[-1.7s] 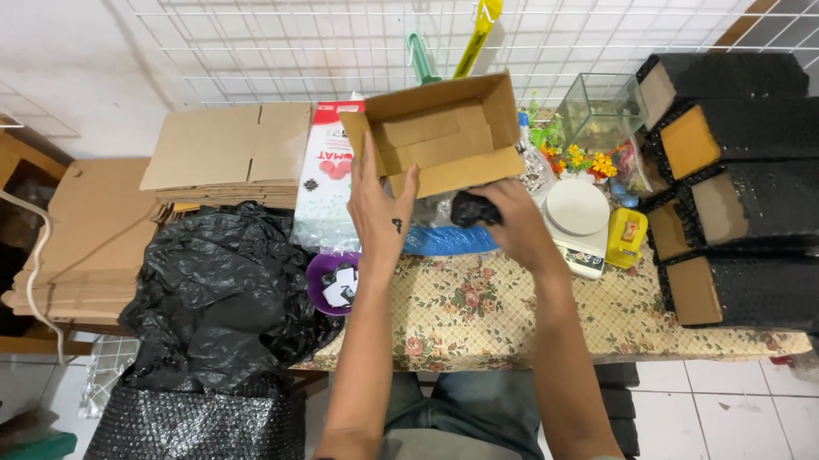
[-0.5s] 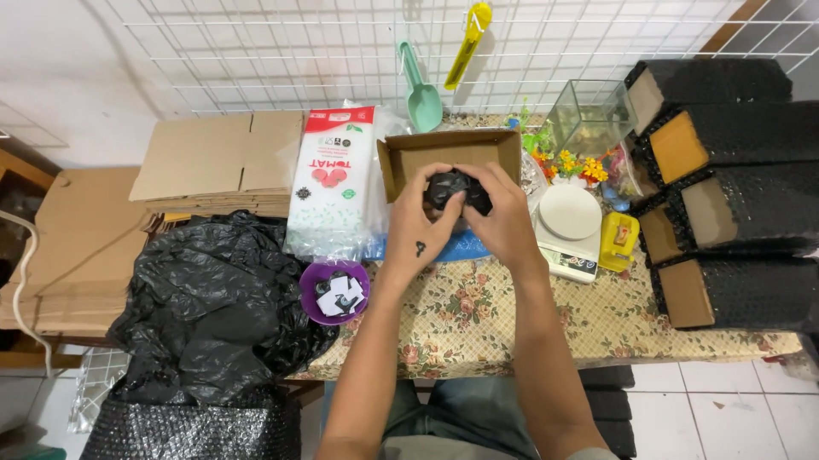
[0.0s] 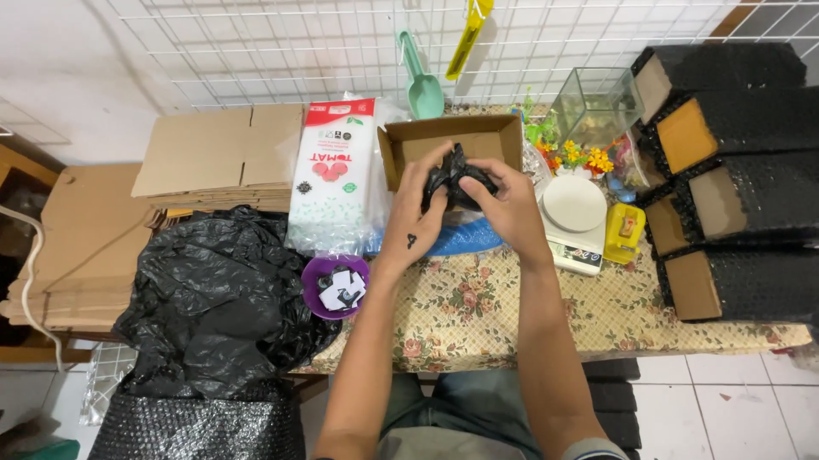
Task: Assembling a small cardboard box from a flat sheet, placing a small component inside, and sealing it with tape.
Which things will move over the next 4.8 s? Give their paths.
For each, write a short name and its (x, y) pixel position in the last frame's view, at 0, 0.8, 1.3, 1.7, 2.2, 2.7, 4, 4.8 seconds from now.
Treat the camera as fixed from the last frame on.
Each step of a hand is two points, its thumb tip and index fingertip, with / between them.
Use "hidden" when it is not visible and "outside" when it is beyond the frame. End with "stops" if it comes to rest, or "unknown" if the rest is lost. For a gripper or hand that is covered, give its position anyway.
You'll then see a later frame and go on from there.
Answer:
left hand: (439, 188)/(450, 142) (446, 200)/(449, 169) (457, 189)/(436, 152) (445, 189)/(434, 170) (446, 175)/(447, 160) (319, 208)/(326, 192) (284, 221)/(288, 204) (421, 178)/(405, 154)
right hand: (461, 178)/(463, 159) (444, 184)/(451, 172) (455, 172)/(460, 159) (453, 174)/(465, 164) (451, 170)/(460, 157) (357, 225)/(349, 219) (336, 273)/(331, 267) (431, 165)/(433, 157)

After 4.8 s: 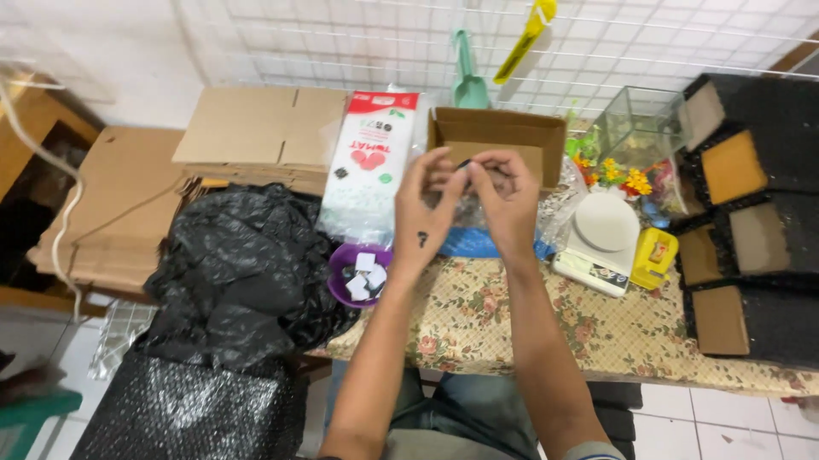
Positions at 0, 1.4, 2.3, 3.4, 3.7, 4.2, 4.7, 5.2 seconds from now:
small cardboard box: (499, 148) (499, 148) (499, 148) (499, 148) (499, 148) (499, 148) (499, 148) (497, 170)
black plastic-wrapped bundle: (491, 175) (491, 175) (491, 175) (491, 175) (491, 175) (487, 175) (503, 172) (511, 170)
small square sticker: (465, 167) (500, 156) (505, 157) (505, 160) (497, 176) (490, 179) hidden hidden
left hand: (464, 174)/(451, 148) (498, 138)/(497, 133) (500, 149)/(498, 134) (499, 157)/(498, 139) (489, 174)/(497, 156) (484, 176)/(486, 164) (493, 168)/(497, 158) (519, 170)/(523, 149)
right hand: (475, 163)/(478, 154) (506, 162)/(513, 138) (514, 156)/(514, 145) (514, 163)/(519, 149) (498, 176)/(496, 167) (494, 178)/(495, 174) (552, 151)/(550, 148) (575, 153)/(571, 127)

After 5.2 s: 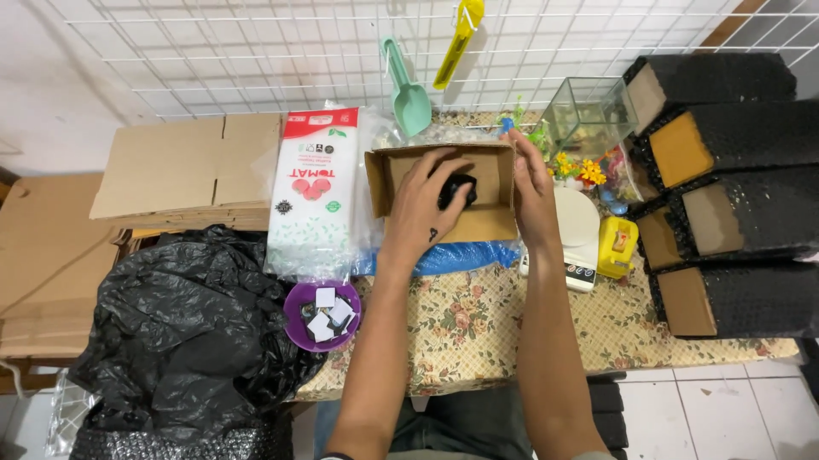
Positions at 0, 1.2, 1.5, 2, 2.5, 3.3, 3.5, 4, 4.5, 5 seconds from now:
small cardboard box: (444, 189) (455, 190) (457, 185) (461, 185) (450, 178) (450, 172) (449, 172) (439, 179) stops
left hand: (468, 184)/(469, 161) (497, 188)/(485, 142) (438, 172)/(442, 157) (480, 236)/(440, 187) (453, 177)/(415, 128) (471, 206)/(463, 160) (466, 205)/(462, 164) (473, 205)/(463, 174) (517, 215)/(533, 196) (624, 256)/(634, 249)
right hand: (523, 158)/(516, 130) (499, 170)/(510, 132) (502, 165)/(513, 129) (508, 158)/(518, 125) (529, 163)/(508, 130) (493, 160)/(511, 133) (496, 160)/(511, 137) (498, 162)/(499, 148) (551, 179)/(551, 168) (638, 239)/(639, 232)

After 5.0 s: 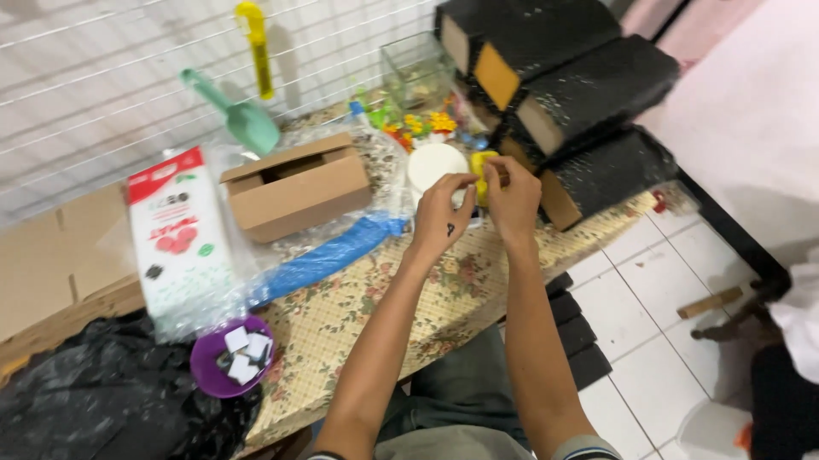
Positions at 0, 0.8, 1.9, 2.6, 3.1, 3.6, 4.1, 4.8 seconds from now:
strip of clear tape: hidden hidden hidden (500, 198) (403, 201) (310, 215) (281, 218) (271, 218)
left hand: (474, 187)/(481, 177) (500, 172)/(501, 162) (498, 172)/(499, 165) (495, 174)/(497, 156) (403, 206)/(406, 194) (302, 220)/(305, 208) (270, 220)/(278, 217) (260, 221)/(271, 215)
right hand: (486, 168)/(486, 161) (494, 185)/(497, 187) (495, 196)/(491, 202) (505, 200)/(499, 202) (417, 203)/(399, 193) (337, 215)/(316, 205) (302, 210)/(289, 205) (266, 209)/(262, 206)

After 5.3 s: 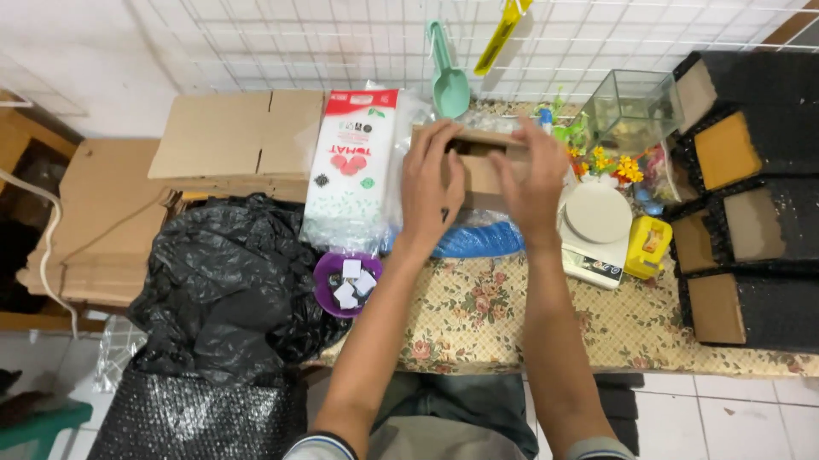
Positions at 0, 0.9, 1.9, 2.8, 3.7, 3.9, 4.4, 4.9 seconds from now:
left hand: (452, 153)/(462, 127) (476, 161)/(469, 134) (473, 173)/(473, 166) (476, 173)/(470, 177) (443, 183)/(463, 150) (448, 180)/(464, 151) (464, 179)/(473, 159) (465, 176)/(476, 156)
right hand: (489, 152)/(514, 119) (501, 160)/(539, 120) (481, 164)/(476, 166) (485, 163)/(482, 158) (472, 173)/(471, 177) stops

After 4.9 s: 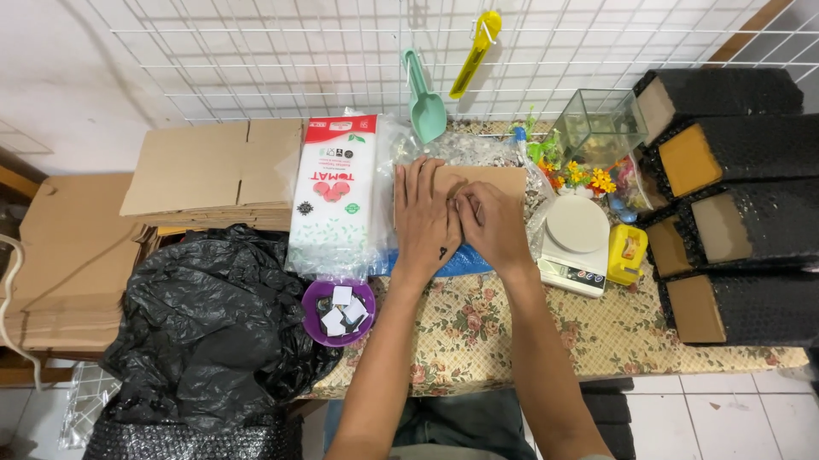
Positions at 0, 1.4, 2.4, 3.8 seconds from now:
right hand: (457, 198)/(455, 198) (467, 195)/(467, 196) (458, 193)/(467, 195) (470, 192)/(475, 188)

